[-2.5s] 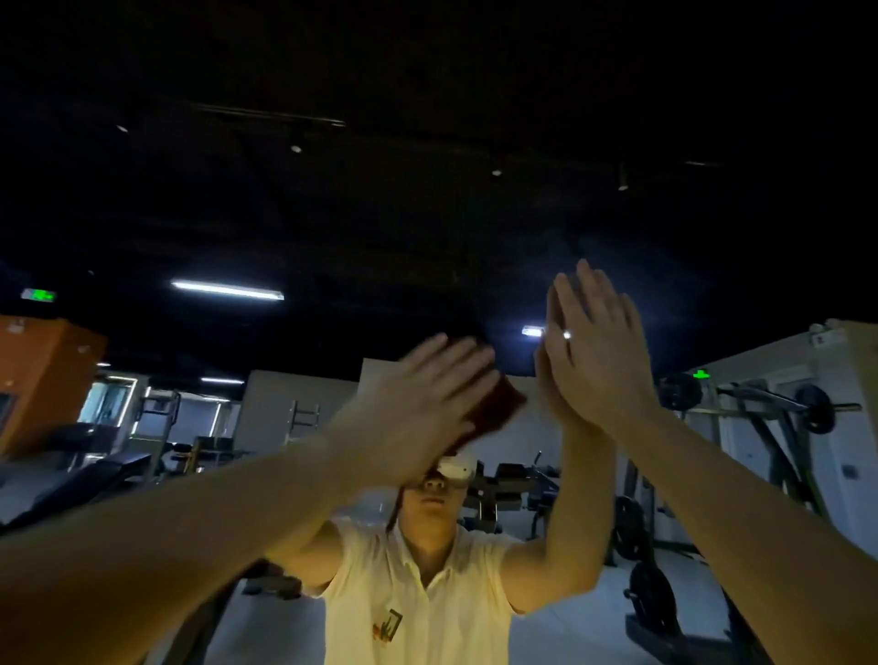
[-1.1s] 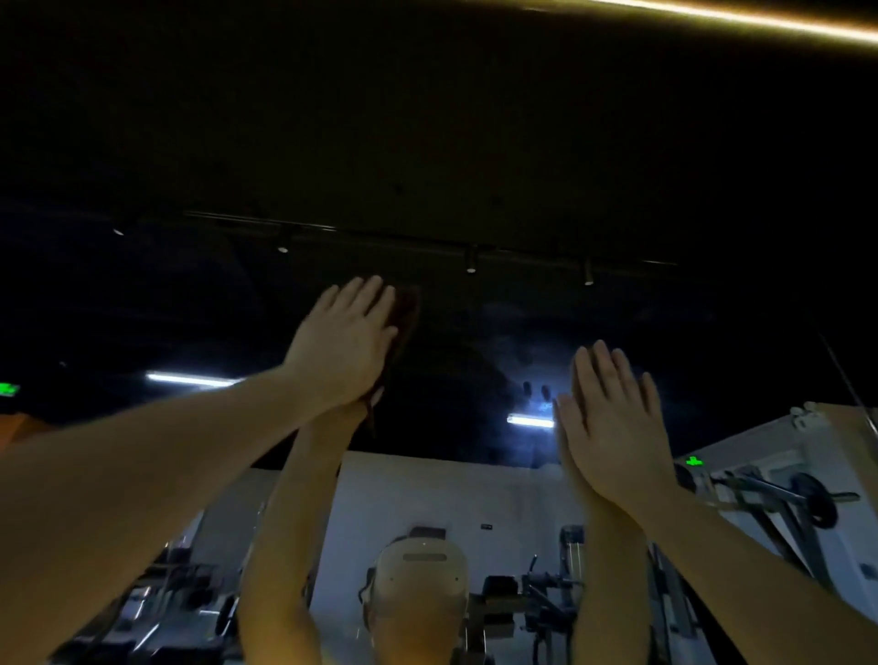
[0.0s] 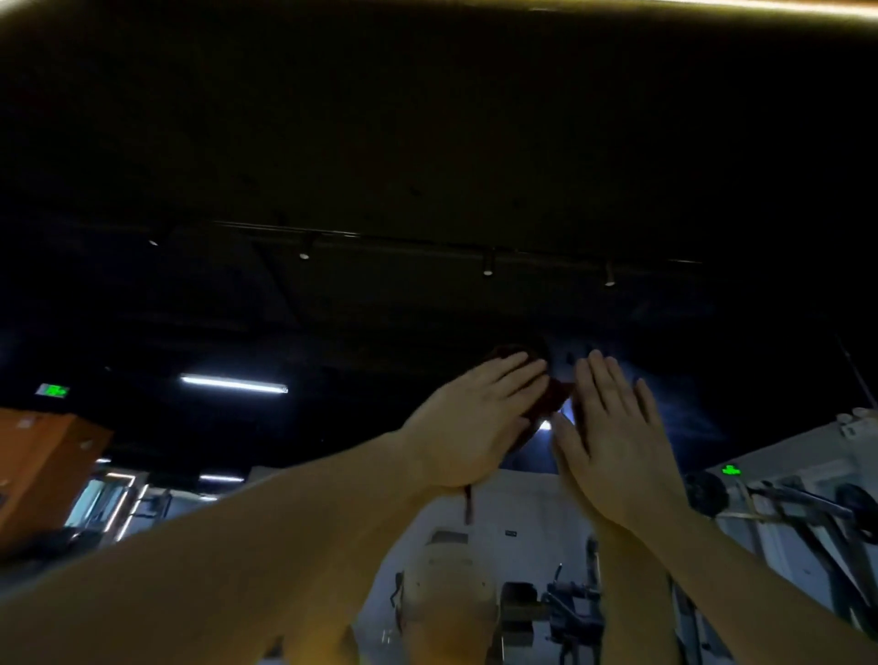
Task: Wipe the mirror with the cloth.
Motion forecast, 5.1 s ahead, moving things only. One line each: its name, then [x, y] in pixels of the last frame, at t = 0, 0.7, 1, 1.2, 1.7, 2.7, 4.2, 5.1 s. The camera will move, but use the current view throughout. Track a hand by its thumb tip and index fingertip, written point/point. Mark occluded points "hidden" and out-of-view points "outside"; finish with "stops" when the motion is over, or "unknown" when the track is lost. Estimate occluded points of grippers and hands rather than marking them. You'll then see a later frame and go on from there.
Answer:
dark red cloth: [532, 395] [508, 408] [292, 357] [342, 363] [511, 469] [313, 575] outside outside
left hand: [528, 417]/[545, 370] [490, 425]/[504, 369] [294, 365]/[269, 334] [354, 379]/[320, 348] [500, 496]/[502, 430] [321, 604]/[294, 524] outside outside
right hand: [560, 409]/[584, 360] [563, 422]/[586, 376] [564, 422]/[591, 382] [565, 422]/[590, 380] [584, 449]/[588, 397] [570, 659]/[570, 568] outside outside

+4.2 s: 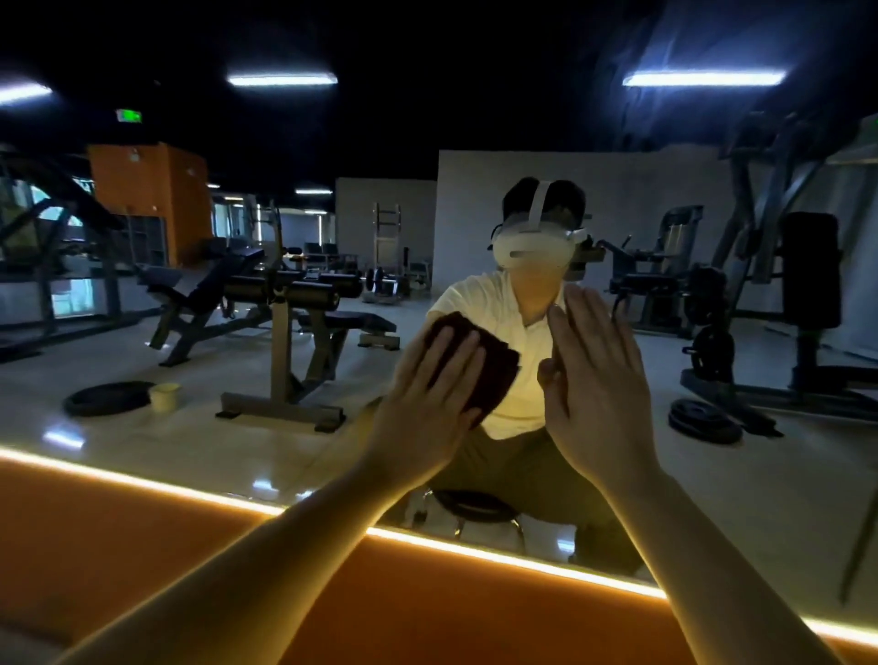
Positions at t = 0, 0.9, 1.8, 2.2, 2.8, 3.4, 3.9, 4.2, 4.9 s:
dark red cloth: [476, 366] [550, 489] [573, 428] [572, 452] [585, 287] [638, 115] outside outside outside
left hand: [475, 400]/[471, 347] [529, 542]/[573, 507] [565, 452]/[560, 392] [571, 500]/[567, 434] [580, 331]/[577, 256] [635, 147]/[626, 63] outside outside outside
right hand: [558, 366]/[560, 305] [591, 454]/[589, 394] [653, 439]/[707, 383] [643, 452]/[695, 388] [639, 303]/[665, 238] [709, 66]/outside [717, 66]/outside [713, 70]/outside outside

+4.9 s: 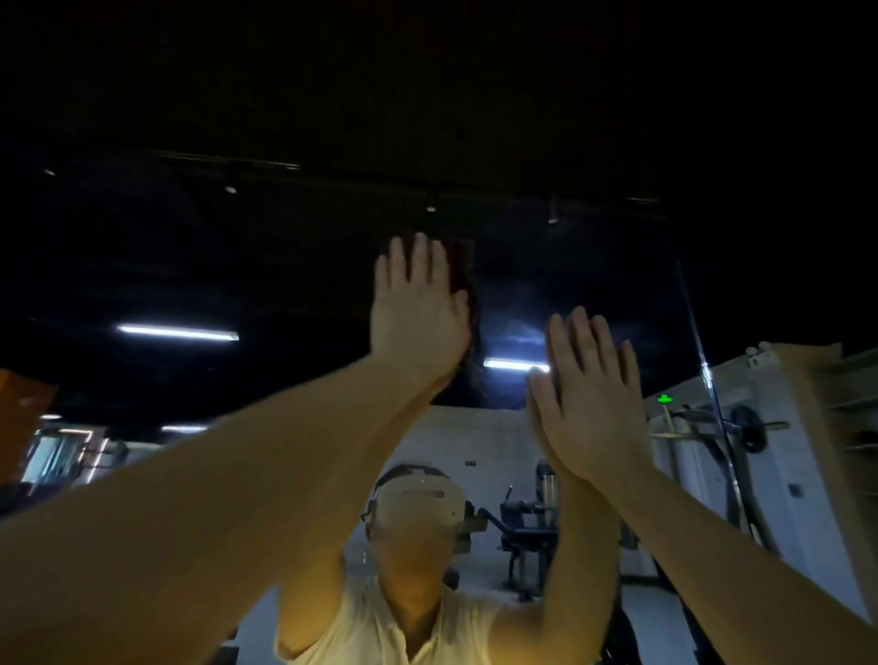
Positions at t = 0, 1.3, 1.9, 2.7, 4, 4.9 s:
dark red cloth: [456, 281] [493, 356] [473, 371] [601, 491] [640, 326] [683, 368]
left hand: [461, 287]/[440, 241] [490, 374]/[490, 319] [473, 395]/[464, 334] [580, 525]/[591, 460] [654, 346]/[625, 293] [685, 381]/[700, 334]
right hand: [541, 365]/[563, 317] [540, 367]/[562, 317] [541, 368]/[563, 320] [730, 427]/[730, 384] [728, 374]/[720, 331] [737, 379]/[718, 331]

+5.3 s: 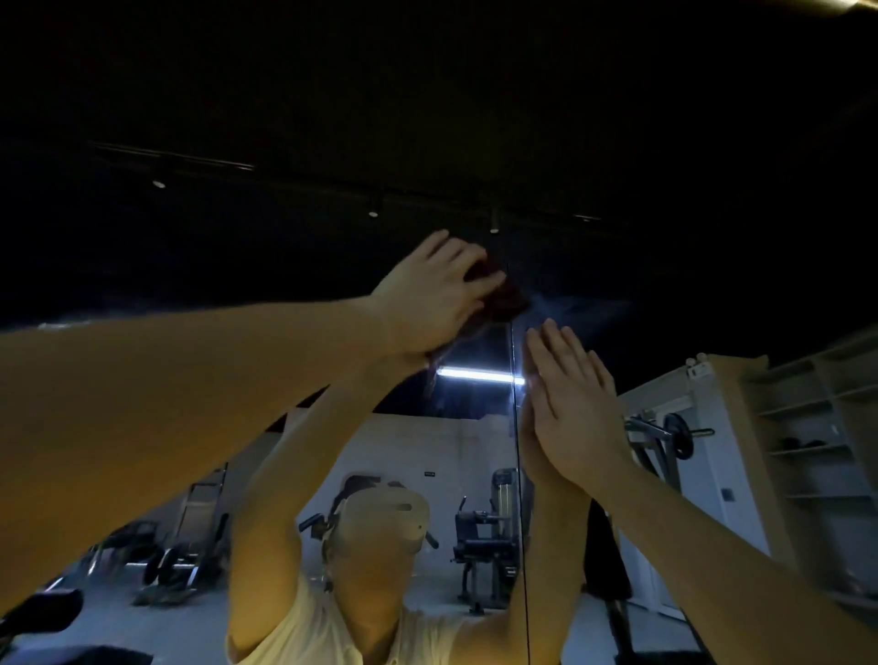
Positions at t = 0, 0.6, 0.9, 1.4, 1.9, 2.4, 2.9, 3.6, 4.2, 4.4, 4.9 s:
dark red cloth: [491, 295] [508, 375] [464, 373] [491, 456] [369, 332] [438, 462] [363, 422] [205, 557] outside outside outside
left hand: [480, 302]/[499, 267] [487, 405]/[507, 365] [443, 378]/[474, 332] [462, 491]/[492, 434] [375, 349]/[351, 298] [429, 501]/[432, 426] [388, 459]/[360, 392] [207, 604]/[179, 525] outside/[505, 643] outside outside
right hand: [536, 378]/[535, 330] [537, 377]/[535, 330] [539, 378]/[538, 327] [539, 373]/[540, 328] [531, 378]/[537, 329] [530, 377]/[537, 327] [526, 455]/[519, 392] [540, 589]/[551, 515] outside outside outside

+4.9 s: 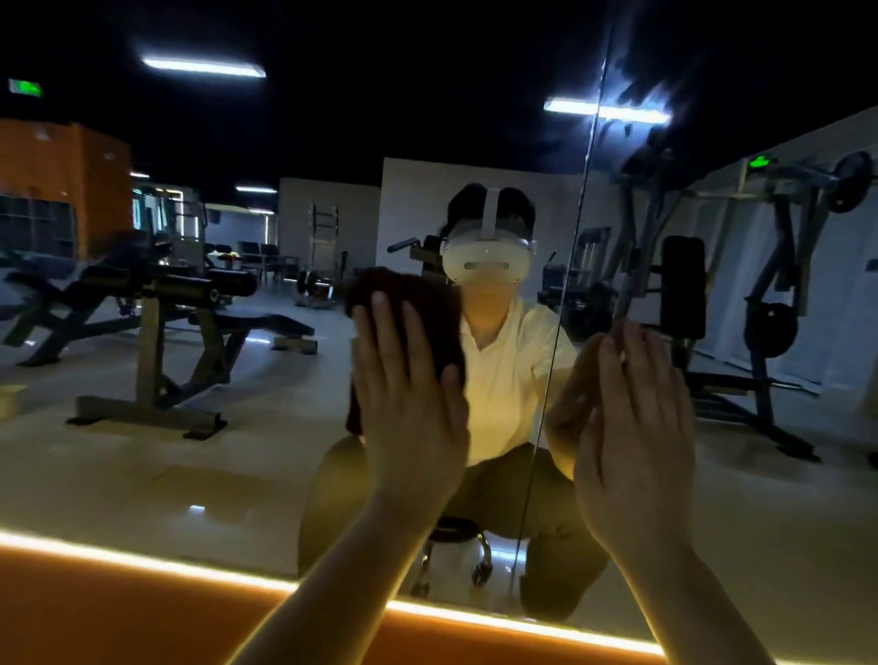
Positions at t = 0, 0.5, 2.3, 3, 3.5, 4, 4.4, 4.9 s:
dark red cloth: [416, 329] [400, 364] hidden [539, 516] [764, 467] [570, 407] [779, 374] [637, 341]
left hand: [448, 369]/[400, 311] [409, 407]/[385, 346] unknown
right hand: [595, 402]/[617, 333] [570, 409]/[601, 342] [669, 562]/[657, 557] [543, 535]/[566, 488] [808, 475]/[845, 436] [557, 462]/[563, 397] [732, 373]/[795, 342] [637, 395]/[622, 324]

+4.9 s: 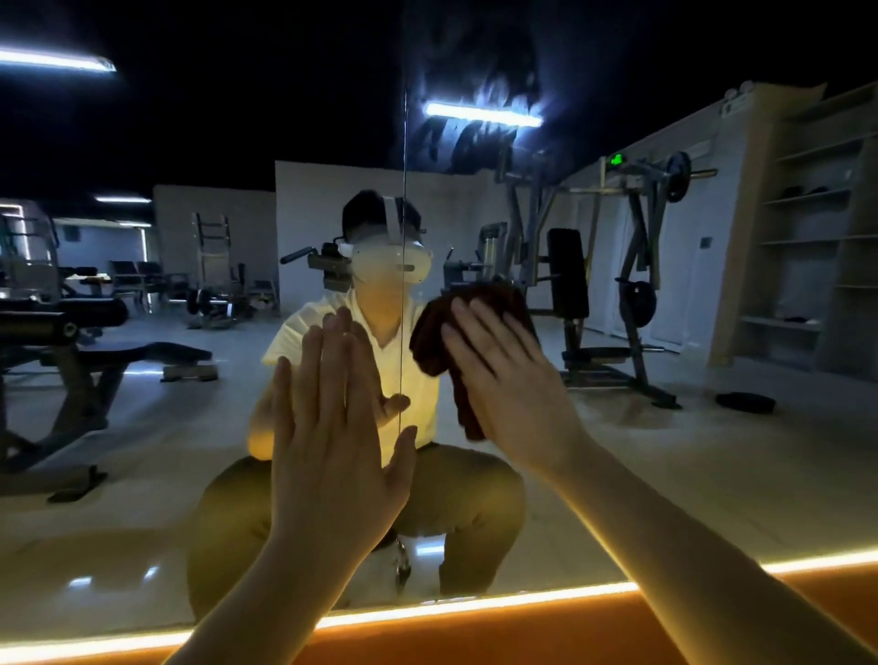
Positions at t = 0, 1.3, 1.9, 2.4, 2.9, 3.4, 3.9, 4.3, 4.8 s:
dark red cloth: [466, 336] [448, 169] outside [477, 60] outside [557, 54] outside outside [568, 23]
left hand: [404, 420]/[347, 336] [389, 210]/[344, 117] [438, 87]/outside [408, 17]/outside [465, 83]/[437, 5] [490, 54]/outside [512, 73]/outside [512, 73]/outside [497, 63]/outside
right hand: [473, 382]/[450, 323] [442, 218]/[436, 144] outside [476, 111]/[461, 53] outside [553, 98]/[551, 32] outside outside [570, 87]/[559, 6]

